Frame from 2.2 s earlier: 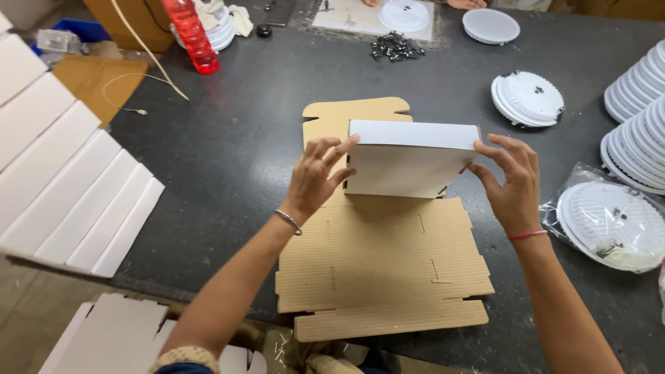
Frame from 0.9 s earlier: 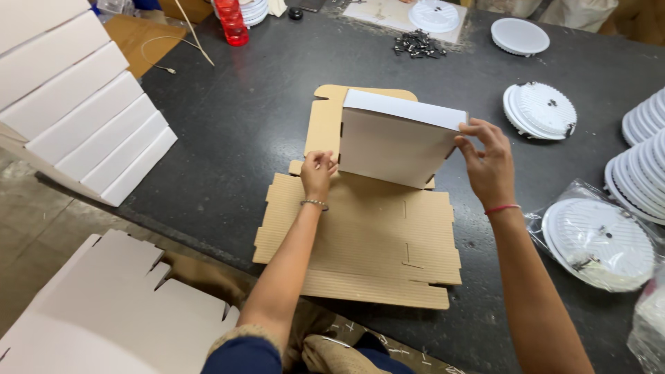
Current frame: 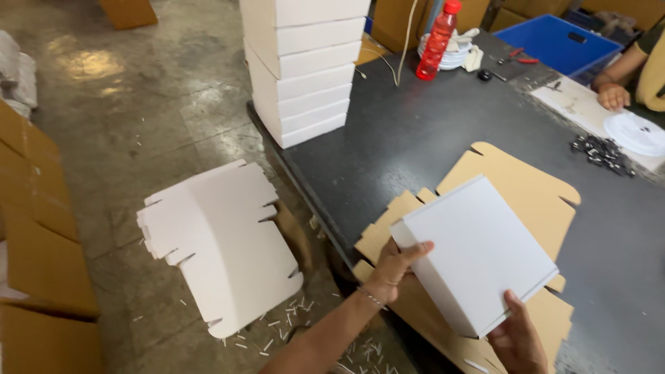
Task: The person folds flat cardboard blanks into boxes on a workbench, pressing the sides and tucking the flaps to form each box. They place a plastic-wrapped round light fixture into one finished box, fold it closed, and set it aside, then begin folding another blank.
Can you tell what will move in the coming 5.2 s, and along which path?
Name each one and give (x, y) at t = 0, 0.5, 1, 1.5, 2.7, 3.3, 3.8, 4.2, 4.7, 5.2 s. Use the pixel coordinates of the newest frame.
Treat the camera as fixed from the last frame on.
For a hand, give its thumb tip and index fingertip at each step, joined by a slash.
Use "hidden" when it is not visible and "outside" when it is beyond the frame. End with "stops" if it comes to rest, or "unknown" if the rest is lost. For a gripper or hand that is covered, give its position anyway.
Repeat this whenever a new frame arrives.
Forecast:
white cardboard box: (475, 255) outside outside outside hidden hidden hidden hidden hidden hidden
foldable cardboard box blank: (499, 213) (499, 213) (499, 213) (499, 213) (499, 213) (524, 281) (528, 267) (514, 262) (550, 240) (515, 269)
left hand: (428, 244)/(419, 232) (271, 187)/(286, 181) (212, 209)/(227, 206) (212, 220)/(223, 219) (352, 247)/(344, 229) (371, 248)/(364, 233) (381, 231)/(378, 221) (390, 257)/(395, 254) (452, 337)/(459, 299) (467, 238)/(452, 225)
right hand: (512, 293)/(499, 282) (421, 10)/(404, 8) outside outside outside/(452, 348) outside outside outside (451, 326)/(496, 324) (562, 310)/(537, 315)

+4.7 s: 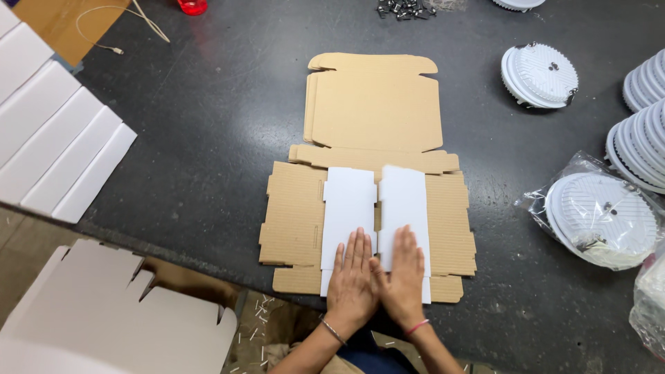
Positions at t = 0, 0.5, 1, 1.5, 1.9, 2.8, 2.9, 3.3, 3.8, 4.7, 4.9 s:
foldable cardboard box blank: (376, 187) (378, 189) (377, 178) (373, 186) (374, 191) (379, 193) (379, 191) (378, 193) (377, 178) (383, 177) (383, 175)
left hand: (377, 265)/(364, 231) (337, 174)/(319, 167) (335, 172)/(320, 149) (352, 183)/(351, 167) (327, 145)/(330, 158) (344, 323)/(335, 289) (346, 309)/(340, 275) (334, 270)/(328, 243) (287, 141)/(302, 142) (321, 160)/(317, 148) (332, 171)/(323, 163)
right hand: (371, 259)/(402, 227) (438, 176)/(427, 189) (415, 177)/(436, 164) (395, 188)/(407, 174) (437, 151)/(425, 170) (400, 320)/(405, 299) (398, 315)/(400, 296) (373, 308)/(372, 282) (389, 270)/(383, 264) (386, 269)/(374, 256) (378, 278)/(343, 253)

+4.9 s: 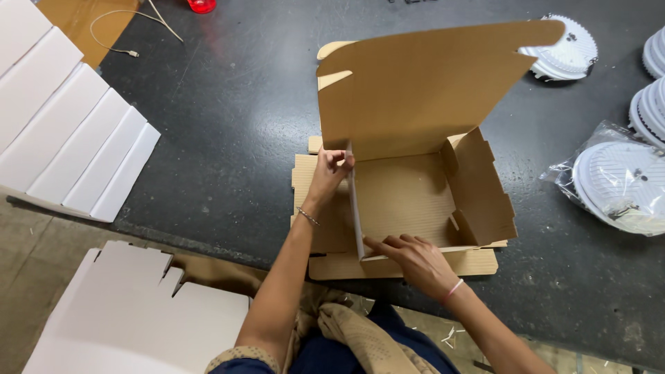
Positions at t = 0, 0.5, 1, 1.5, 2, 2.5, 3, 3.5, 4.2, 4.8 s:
foldable cardboard box blank: (407, 156) (411, 156) (410, 156) (408, 148) (431, 158) (436, 155) (424, 141) (426, 155) (417, 152) (420, 159)
left hand: (352, 157)/(341, 151) (363, 159)/(348, 153) (363, 171)/(335, 142) (355, 196)/(332, 188) (427, 235)/(404, 221) (404, 218)/(397, 214) (390, 221)/(385, 201) (398, 264)/(375, 228) (377, 214)/(373, 197) (398, 231)/(384, 225)
right hand: (406, 259)/(370, 237) (403, 261)/(374, 243) (395, 265)/(400, 243) (413, 246)/(408, 222) (430, 239)/(436, 231) (408, 242)/(424, 236) (472, 210)/(464, 185) (447, 236)/(433, 214) (423, 205)/(411, 193) (404, 230)/(411, 212)

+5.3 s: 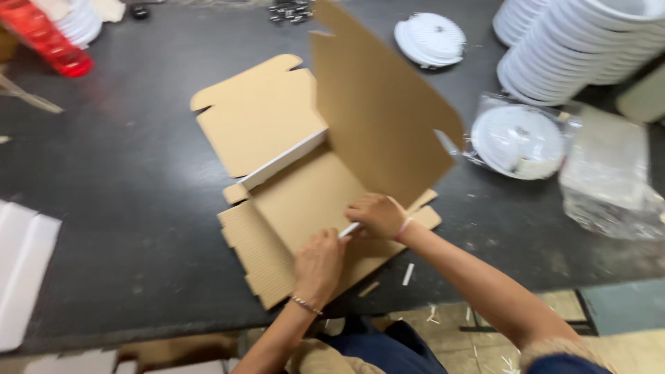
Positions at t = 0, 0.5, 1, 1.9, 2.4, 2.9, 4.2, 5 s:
foldable cardboard box blank: (343, 161) (313, 162) (313, 166) (322, 154) (322, 154) (329, 153) (331, 156) (318, 115)
plastic-wrapped round light fixture: (517, 140) (524, 139) (515, 142) (335, 201) (336, 204) (336, 204) hidden hidden
left hand: (348, 237)/(334, 239) (369, 249)/(360, 221) (351, 253)/(354, 246) (274, 255)/(273, 249) (249, 153)/(194, 136) (278, 139)/(248, 111) (279, 180)/(231, 151) (240, 78)/(238, 89)
right hand: (350, 238)/(356, 219) (484, 168)/(503, 139) (486, 182)/(485, 152) (358, 241)/(339, 222) (389, 113)/(404, 89) (371, 115)/(375, 85) (394, 136)/(386, 101) (377, 56)/(375, 55)

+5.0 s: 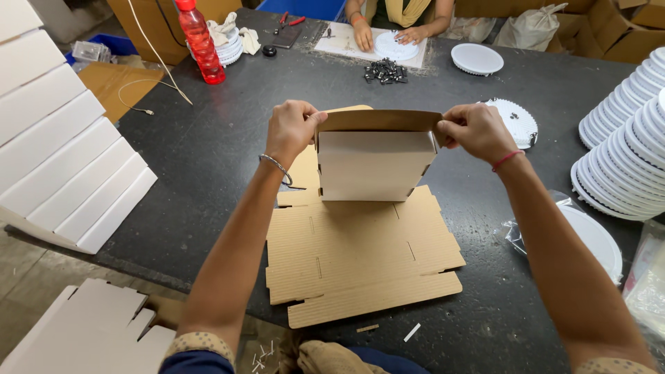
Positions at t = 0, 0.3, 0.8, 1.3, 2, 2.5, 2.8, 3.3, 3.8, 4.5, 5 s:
foldable cardboard box blank: (376, 158) (377, 157) (376, 157) (376, 158) (373, 160) (375, 161) (376, 161) (373, 162) (373, 163) (371, 244) (316, 237)
left hand: (324, 113)/(320, 120) (326, 113)/(322, 118) (327, 112)/(322, 120) (326, 126)/(320, 127) (323, 167)/(323, 134) (299, 178)/(319, 133) (303, 182)/(320, 135) (311, 184)/(323, 136) (313, 196)/(321, 146) (257, 369)/(264, 367) (246, 344)/(233, 342)
right hand: (443, 124)/(442, 123) (442, 128)/(441, 127) (443, 131)/(443, 129) (438, 132)/(435, 118) (427, 156)/(432, 138) (324, 203)/(315, 181) (320, 192)/(318, 193) (364, 338)/(354, 330) (411, 364)/outside (418, 258)/(411, 254) (362, 252)/(357, 240)

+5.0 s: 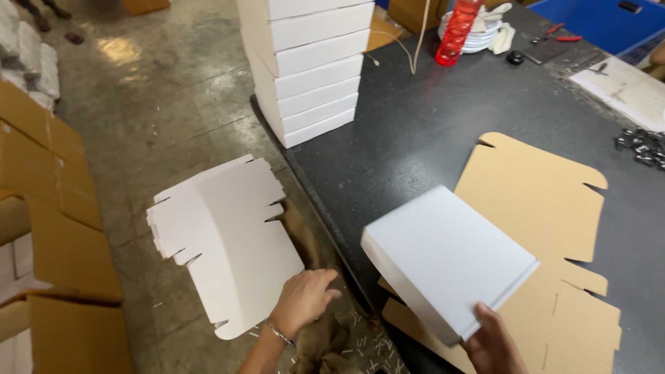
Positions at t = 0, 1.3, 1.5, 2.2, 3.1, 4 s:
foldable cardboard box blank: (449, 262) (339, 160) stops
foldable cardboard box blank: (525, 244) (525, 244) (525, 244) (535, 301) (551, 310) (566, 308)
left hand: (337, 295)/(329, 284) (373, 198)/(373, 159) (374, 193)/(370, 167) (409, 268)/(411, 247) (419, 259)/(418, 237) (482, 363)/(482, 316)
right hand: (482, 310)/(479, 293) (406, 297)/(394, 292) (458, 322)/(449, 314) outside outside outside

